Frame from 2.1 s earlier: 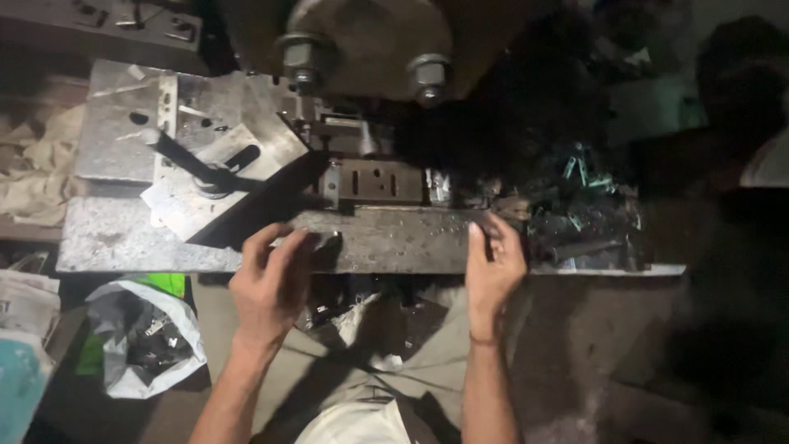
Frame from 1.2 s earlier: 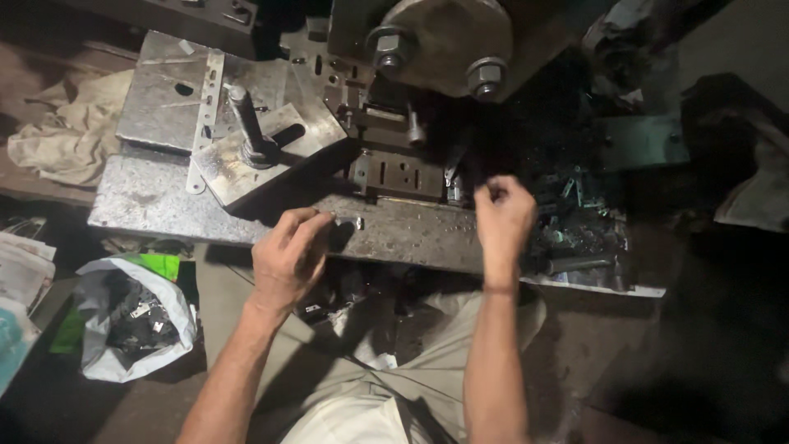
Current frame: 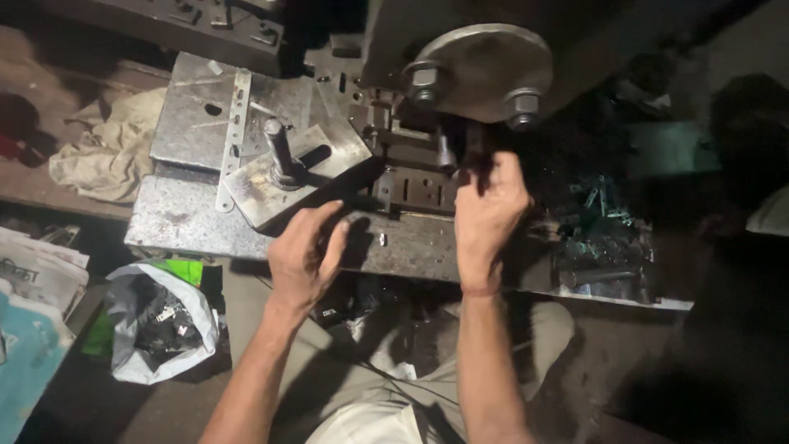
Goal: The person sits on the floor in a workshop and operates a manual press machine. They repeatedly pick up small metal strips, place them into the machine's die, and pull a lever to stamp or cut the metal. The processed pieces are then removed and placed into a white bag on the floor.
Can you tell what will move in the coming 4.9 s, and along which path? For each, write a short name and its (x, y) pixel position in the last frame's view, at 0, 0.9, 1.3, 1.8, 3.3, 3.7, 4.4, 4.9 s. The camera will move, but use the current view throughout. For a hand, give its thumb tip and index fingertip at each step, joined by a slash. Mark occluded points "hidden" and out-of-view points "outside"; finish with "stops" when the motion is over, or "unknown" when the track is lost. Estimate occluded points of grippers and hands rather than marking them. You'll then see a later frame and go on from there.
small metal strip with bent end: (367, 237) (367, 237) (367, 237) (367, 237) hidden hidden (389, 222) (358, 265)
small punched metal strip: (385, 189) (385, 189) (385, 189) hidden (402, 171) (382, 213) hidden hidden
small punched metal strip: (476, 146) (463, 178) (446, 173) (394, 112) (470, 249) (429, 252) (441, 262) (432, 258)
left hand: (343, 218)/(334, 198) (345, 218)/(334, 196) (344, 222)/(333, 202) (328, 225)/(320, 205) (387, 211)/(392, 195) (382, 243)/(383, 223) (375, 266)/(385, 234) (342, 285)/(347, 267)
right hand: (462, 160)/(470, 158) (453, 160)/(459, 163) (433, 195)/(446, 178) (383, 137)/(387, 118) (484, 260)/(484, 251) (448, 263)/(445, 254) (453, 271)/(453, 263) (446, 267)/(450, 260)

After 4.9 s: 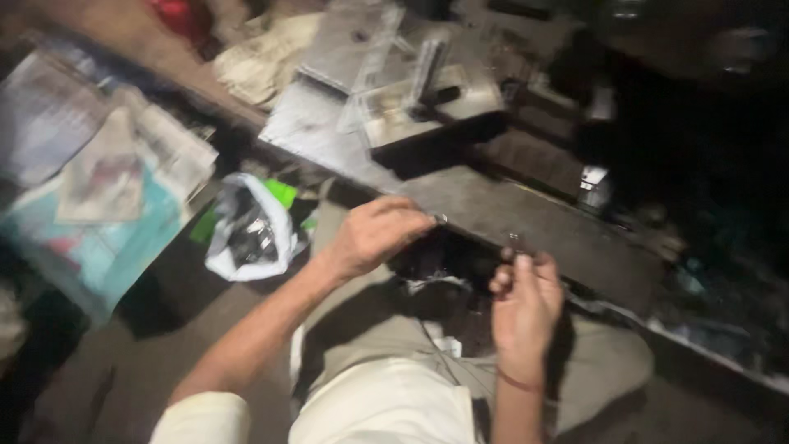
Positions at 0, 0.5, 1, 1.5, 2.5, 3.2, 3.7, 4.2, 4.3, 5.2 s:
small punched metal strip: (514, 245) (473, 249) (493, 244) (576, 157) (552, 90) stops
small punched metal strip: hidden hidden hidden hidden hidden hidden hidden (619, 208) (555, 227) (587, 154)
left hand: (413, 233)/(424, 215) (274, 207)/(229, 189) (462, 228)/(469, 218) (511, 192)/(511, 152) (511, 160)/(542, 86) (488, 206)/(499, 191) (493, 209)/(500, 195) (529, 214)/(532, 185) (554, 224)/(554, 202) (496, 192)/(499, 147)
right hand: (526, 260)/(534, 254) (488, 266)/(496, 252) (504, 269)/(514, 252) (590, 185)/(611, 181) (566, 99)/(585, 109) (624, 264)/(643, 264) (603, 180)/(620, 195) (614, 215)/(614, 217) (564, 235)/(573, 227) (585, 169)/(601, 159)

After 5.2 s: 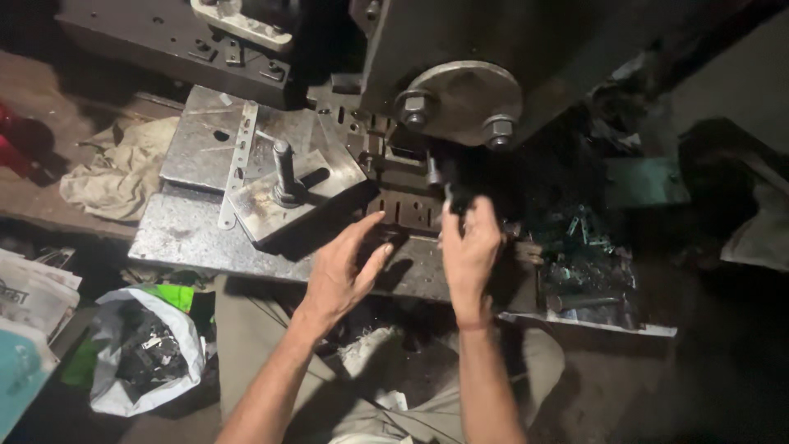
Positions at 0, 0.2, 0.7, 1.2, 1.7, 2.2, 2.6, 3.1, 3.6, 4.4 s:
small punched metal strip: (406, 153) (406, 153) (362, 240) (341, 283) hidden hidden hidden hidden hidden hidden
small punched metal strip: (449, 197) (425, 173) (444, 204) (431, 254) (431, 243) (431, 231) (421, 167) (403, 146) (416, 153) (403, 158)
left hand: (389, 250)/(380, 214) (381, 248)/(371, 211) (373, 239)/(365, 210) (325, 268)/(321, 260) (141, 371)/(109, 357) (357, 287)/(361, 263) (384, 223)/(389, 184) (379, 206)/(397, 146) (379, 205)/(395, 147) (402, 260)/(406, 244)
right hand: (451, 210)/(460, 199) (430, 180)/(436, 193) (450, 216)/(453, 203) (442, 255)/(444, 245) (440, 267)/(447, 255) (453, 244)/(466, 237) (440, 180)/(442, 175) (420, 154)/(435, 162) (438, 191)/(461, 181) (488, 227)/(510, 206)

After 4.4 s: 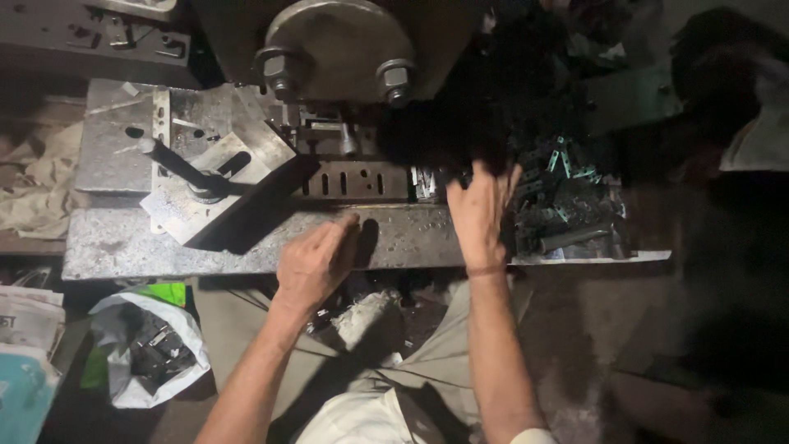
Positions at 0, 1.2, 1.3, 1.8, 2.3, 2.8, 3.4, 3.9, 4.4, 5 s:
small punched metal strip: hidden (463, 168) (449, 180) (381, 219) (379, 157) (376, 165) (352, 212) (369, 150) (319, 120) (328, 128)
left hand: (354, 236)/(354, 218) (356, 232)/(354, 215) (366, 227)/(362, 208) (378, 230)/(384, 206) (311, 221)/(292, 189) (303, 217)/(289, 191) (332, 214)/(335, 210) (325, 199)/(303, 165) (324, 197)/(324, 143) (309, 209)/(320, 151)
right hand: (451, 178)/(472, 151) (472, 176)/(476, 183) (456, 188)/(458, 191) (398, 239)/(398, 228) (370, 147)/(375, 142) (374, 166)/(376, 156) (380, 213)/(379, 199) (389, 147)/(402, 134) (342, 123)/(360, 129) (426, 194)/(447, 174)

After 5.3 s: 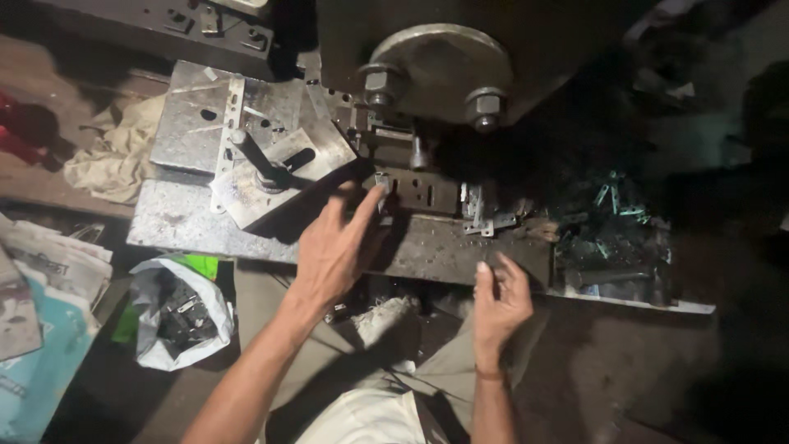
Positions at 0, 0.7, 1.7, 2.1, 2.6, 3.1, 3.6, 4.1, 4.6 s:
small punched metal strip: (382, 192) (238, 117) (114, 334) hidden hidden hidden hidden hidden hidden
small punched metal strip: hidden (456, 250) (451, 250) (469, 243) (482, 220) (457, 240) (384, 158) (374, 235) (400, 167)
left hand: (378, 232)/(378, 190) (251, 120)/(235, 105) (136, 311)/(131, 317) (170, 322)/(159, 309) (352, 296)/(358, 278) (449, 227)/(452, 225) (380, 238)/(376, 212) (385, 225)/(387, 214) (371, 205)/(358, 175)
right hand: (483, 268)/(500, 254) (464, 245)/(469, 236) (465, 241)/(471, 234) (470, 241)/(482, 231) (472, 229)/(481, 223) (460, 252)/(466, 239) (398, 154)/(406, 158) (409, 246)/(413, 228) (427, 163)/(432, 162)

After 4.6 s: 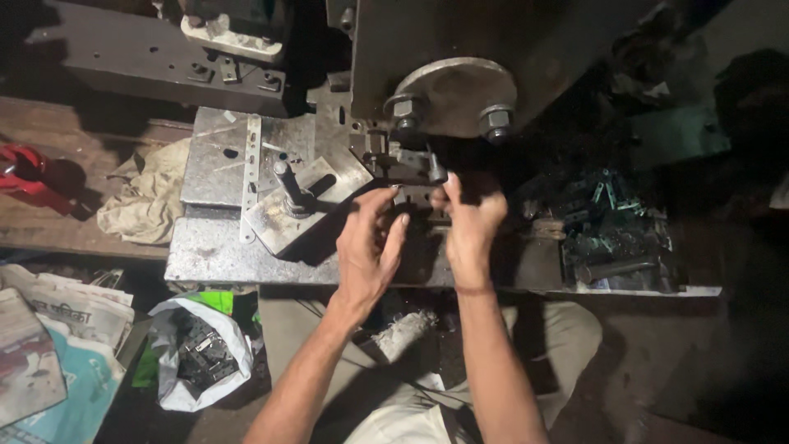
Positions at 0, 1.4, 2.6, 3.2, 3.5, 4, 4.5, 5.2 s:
small punched metal strip: (434, 181) (406, 148) stops
small punched metal strip: (478, 230) (478, 230) (466, 292) (450, 246) (451, 207) (443, 168) (432, 162) (434, 166)
left hand: (404, 219)/(391, 192) (385, 250)/(387, 226) (228, 330)/(212, 318) (438, 246)/(440, 235) (424, 231)/(412, 198) (401, 220)/(392, 192) (389, 218)/(384, 199) (390, 215)/(377, 186)
right hand: (450, 177)/(455, 176) (477, 253)/(491, 246) (491, 265)/(492, 265) (450, 264)/(451, 257) (446, 232)/(452, 212) (447, 170)/(453, 182) (434, 174)/(439, 180) (440, 169)/(442, 179)

